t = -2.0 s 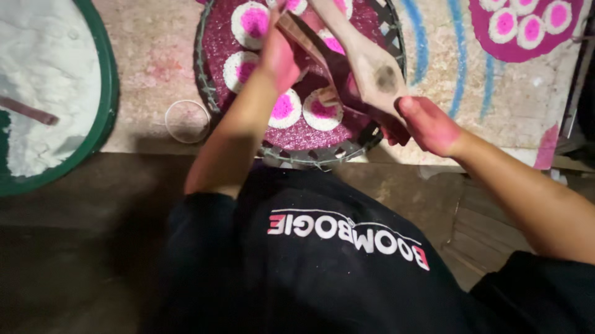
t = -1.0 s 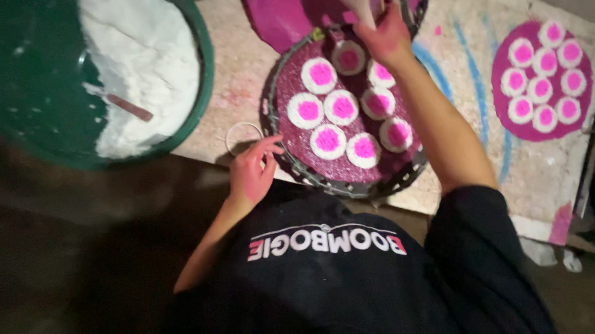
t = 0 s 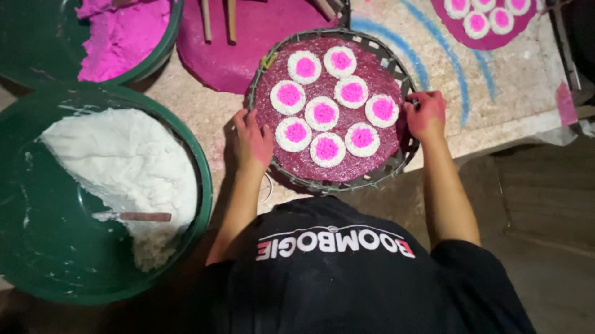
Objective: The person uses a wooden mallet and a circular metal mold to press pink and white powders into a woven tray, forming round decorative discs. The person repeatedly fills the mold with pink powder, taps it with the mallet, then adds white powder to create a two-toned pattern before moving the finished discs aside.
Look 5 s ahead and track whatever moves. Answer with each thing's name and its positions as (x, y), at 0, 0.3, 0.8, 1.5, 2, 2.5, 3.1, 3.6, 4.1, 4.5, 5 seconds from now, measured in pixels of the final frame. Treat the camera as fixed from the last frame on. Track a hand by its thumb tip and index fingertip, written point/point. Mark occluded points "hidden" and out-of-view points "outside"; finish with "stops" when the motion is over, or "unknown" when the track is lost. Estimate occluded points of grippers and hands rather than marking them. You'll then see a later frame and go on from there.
round woven bamboo tray: (332, 109) (332, 111) (340, 132) (340, 132) (340, 132) (340, 132) (329, 111) (327, 89) (324, 100) (318, 99) (350, 94)
dark red round liner with pink-and-white discs: (330, 109) (329, 111) (325, 113) (379, 69) (500, 59) (484, 61) stops
left hand: (268, 126)/(255, 109) (265, 120)/(256, 104) (263, 108)/(255, 107) (347, 30)/(341, 28) (497, 9)/(489, 5) (478, 22)/(482, 2) (294, 187)/(299, 178) (298, 166)/(301, 132) (275, 174)/(278, 166) (216, 101)/(204, 93) (234, 74)/(204, 52)
right hand: (407, 105)/(411, 98) (403, 100)/(406, 93) (386, 95)/(391, 91) (493, 40)/(493, 41) outside (585, 67)/outside (413, 117)/(401, 108) (399, 137)/(395, 117) (422, 129)/(428, 124) (397, 115)/(430, 100) (414, 143)/(416, 130)

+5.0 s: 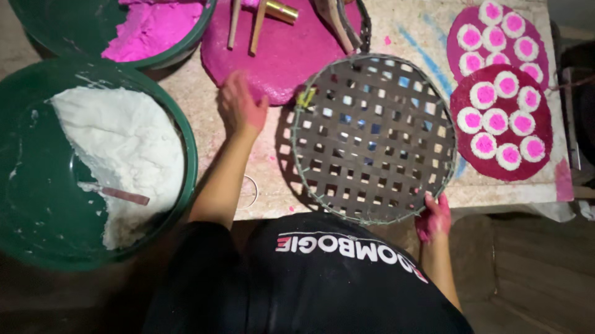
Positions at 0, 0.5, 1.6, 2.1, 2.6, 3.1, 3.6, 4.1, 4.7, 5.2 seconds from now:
round woven bamboo tray: (374, 138) (381, 151) (354, 143) (350, 143) (346, 156) (409, 176) (409, 176) (409, 176) (409, 176) (389, 163)
bright pink round liner sheet: (277, 46) (281, 47) (280, 36) (307, 67) (337, 104) (372, 147) (373, 151) (379, 154) (381, 156) (376, 151)
left hand: (266, 99)/(244, 74) (280, 99)/(292, 75) (275, 78)/(283, 71) unknown
right hand: (427, 195)/(431, 183) (430, 209)/(432, 198) (406, 199)/(410, 188) (402, 198)/(406, 187) (419, 201)/(424, 195) (433, 158)/(440, 148) (446, 133)/(456, 130) (447, 156)/(444, 159) (431, 158)/(439, 146) (440, 153)/(455, 134)

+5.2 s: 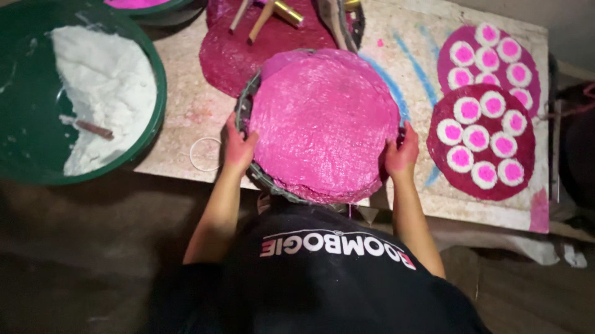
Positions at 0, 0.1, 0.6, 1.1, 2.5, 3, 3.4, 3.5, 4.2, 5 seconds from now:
pink-stained wooden dough press with brass nozzle: (260, 9) (260, 9) (260, 9) (253, 5) (276, 123) (278, 123) (270, 115) (271, 117) (396, 119) (403, 147)
round woven bamboo tray: (321, 128) (316, 127) (276, 122) stops
bright pink round liner sheet: (323, 124) (319, 123) (277, 119) (277, 119) (277, 119) (277, 119) (277, 119) (277, 119) (277, 119) (272, 119)
thin white ring mold: (207, 154) (207, 154) (186, 151) (184, 149) (208, 132) (208, 132) (208, 132) (208, 132) (228, 129) (255, 101)
left hand: (256, 132)/(231, 110) (253, 135)/(231, 113) (187, 166)/(179, 144) (151, 156)/(150, 154) (165, 70)/(187, 80) (183, 74)/(196, 79) (171, 62)/(191, 74) (171, 62)/(191, 74) (247, 156)/(241, 98) (231, 115)/(222, 94)
right hand: (388, 140)/(404, 122) (386, 138)/(398, 120) (294, 81)/(296, 70) (216, 2)/outside (273, 123)/(287, 148) (267, 125)/(289, 149) (256, 125)/(272, 148) (257, 126)/(273, 150) (384, 160)/(348, 148) (388, 187)/(348, 178)

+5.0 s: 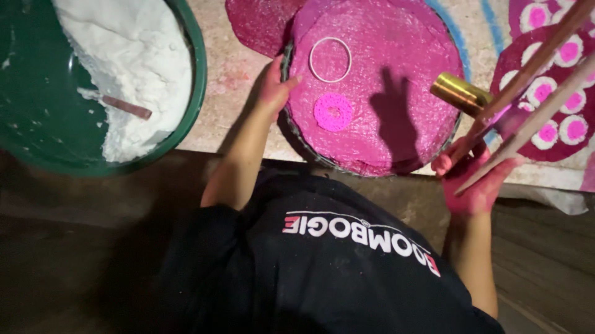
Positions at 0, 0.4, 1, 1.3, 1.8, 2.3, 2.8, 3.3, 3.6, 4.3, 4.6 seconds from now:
pink-stained wooden dough press with brass nozzle: (509, 113) (501, 92) (359, 85) (351, 52) (349, 60) (339, 59) (392, 19) (526, 101) (544, 156) (523, 139) (526, 110)
round woven bamboo tray: (374, 85) (374, 82) (374, 82) (374, 82) (374, 82) (374, 82) (374, 82) (374, 82) (374, 82) (367, 101) (370, 94)
bright pink round liner sheet: (375, 83) (375, 79) (375, 79) (375, 79) (375, 79) (375, 79) (375, 79) (375, 79) (375, 79) (368, 96) (371, 92)
thin white ring mold: (330, 59) (330, 53) (321, 71) (321, 71) (321, 71) (321, 71) (321, 71) (319, 85) (334, 68) (337, 58) (337, 58)
left hand: (301, 77)/(290, 51) (309, 73)/(318, 62) outside outside/(285, 2) (273, 0)/(288, 20) outside/(278, 13) (311, 49)/(303, 20) (311, 114)/(327, 62) (322, 99)/(331, 40) (288, 71)/(293, 60) (294, 102)/(287, 85)
right hand: (527, 167)/(462, 154) (519, 147)/(450, 140) (406, 88)/(382, 120) (381, 61)/(392, 97) (372, 70)/(381, 86) (361, 70)/(365, 80) (414, 42)/(408, 63) (511, 152)/(465, 144) (546, 189)/(500, 174) (473, 146)/(468, 138) (489, 120)/(485, 119)

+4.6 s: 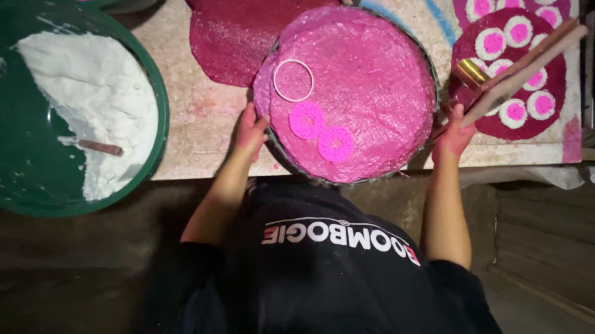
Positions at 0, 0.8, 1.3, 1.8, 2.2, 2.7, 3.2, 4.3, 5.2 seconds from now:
pink-stained wooden dough press with brass nozzle: (497, 88) (522, 118) (324, 150) (103, 273) outside outside outside outside outside
round woven bamboo tray: (346, 95) (332, 82) stops
bright pink round liner sheet: (345, 93) (311, 77) stops
thin white ring mold: (293, 81) (303, 76) (273, 71) stops
left hand: (268, 117)/(260, 101) (291, 98)/(293, 94) (329, 174)/(340, 146) (120, 235)/(132, 215) outside outside outside outside outside
right hand: (463, 104)/(460, 102) (477, 132)/(485, 123) (370, 187)/(376, 164) (91, 275)/(124, 223) outside outside outside outside outside

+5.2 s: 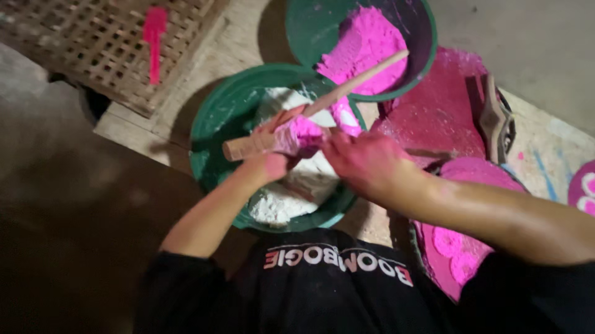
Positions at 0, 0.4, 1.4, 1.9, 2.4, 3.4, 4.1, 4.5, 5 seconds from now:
pink-stained wooden dough press with brass nozzle: (297, 135) (272, 101) (288, 124) (290, 123) (240, 103) (412, 246) outside outside outside
round woven bamboo tray: (474, 227) (474, 227) (474, 227) (474, 227) (474, 227) (474, 227) (484, 235) (507, 240) (534, 244)
bright pink round liner sheet: (474, 225) (474, 225) (474, 225) (474, 225) (474, 225) (474, 225) (480, 229) (504, 237) (533, 242)
thin white ring mold: (452, 217) (452, 217) (452, 217) (452, 217) (452, 217) (452, 217) (452, 217) (452, 217) (463, 235)
wooden-handled spatula with pink dough: (381, 147) (315, 135) (387, 134) (398, 149) (372, 31) hidden hidden hidden hidden
left hand: (314, 145)/(304, 107) (277, 99)/(263, 69) (302, 120)/(311, 99) (303, 135)/(303, 102) (258, 126)/(265, 110) (383, 265)/(397, 238) (430, 188)/(427, 182) (433, 234)/(428, 219) (485, 256)/(490, 251)
right hand: (348, 161)/(326, 133) (334, 159)/(322, 129) (345, 145)/(334, 131) (345, 148)/(333, 126) (390, 41)/(388, 10) (447, 272)/(481, 239) outside outside outside/(594, 316)

